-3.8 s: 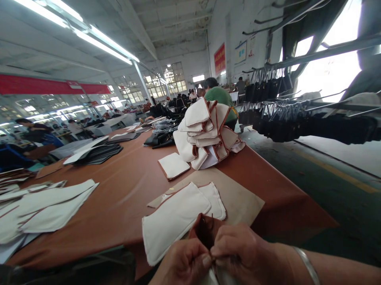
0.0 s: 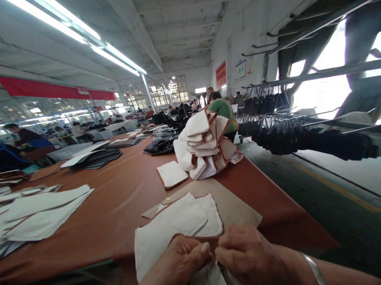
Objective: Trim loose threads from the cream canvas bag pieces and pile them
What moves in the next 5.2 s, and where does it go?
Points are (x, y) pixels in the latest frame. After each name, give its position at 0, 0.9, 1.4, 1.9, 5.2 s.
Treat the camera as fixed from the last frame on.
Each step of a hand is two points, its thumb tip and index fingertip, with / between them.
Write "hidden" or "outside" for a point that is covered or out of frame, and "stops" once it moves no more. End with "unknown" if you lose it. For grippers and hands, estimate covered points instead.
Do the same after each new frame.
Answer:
cream canvas pouch with brown trim: (213, 273) (220, 266) (174, 242) (188, 123) (199, 122)
cream canvas pouch with brown trim: (168, 226) (168, 226) (168, 226) (168, 226) (209, 266)
thin dark metal trimming tool: (222, 231) (232, 234) hidden hidden (205, 220)
right hand: (224, 270)/(222, 269) (227, 269)/(234, 270) (195, 282)/(193, 254) (205, 124)/(206, 127) (205, 254)/(202, 247)

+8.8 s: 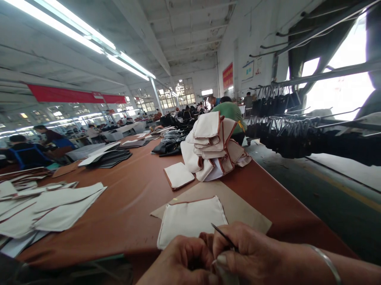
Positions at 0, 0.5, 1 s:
thin dark metal trimming tool: (223, 236) (224, 226) hidden
left hand: (225, 284)/(210, 282) (214, 262)/(210, 273) (218, 239)/(213, 272)
right hand: (225, 267)/(225, 267) (228, 262)/(225, 254) (229, 266)/(236, 273)

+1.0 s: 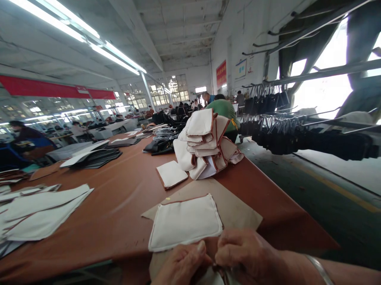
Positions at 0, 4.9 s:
cream canvas pouch with brown trim: (215, 274) (235, 280)
right hand: (221, 271)/(228, 277) (223, 279)/(226, 273)

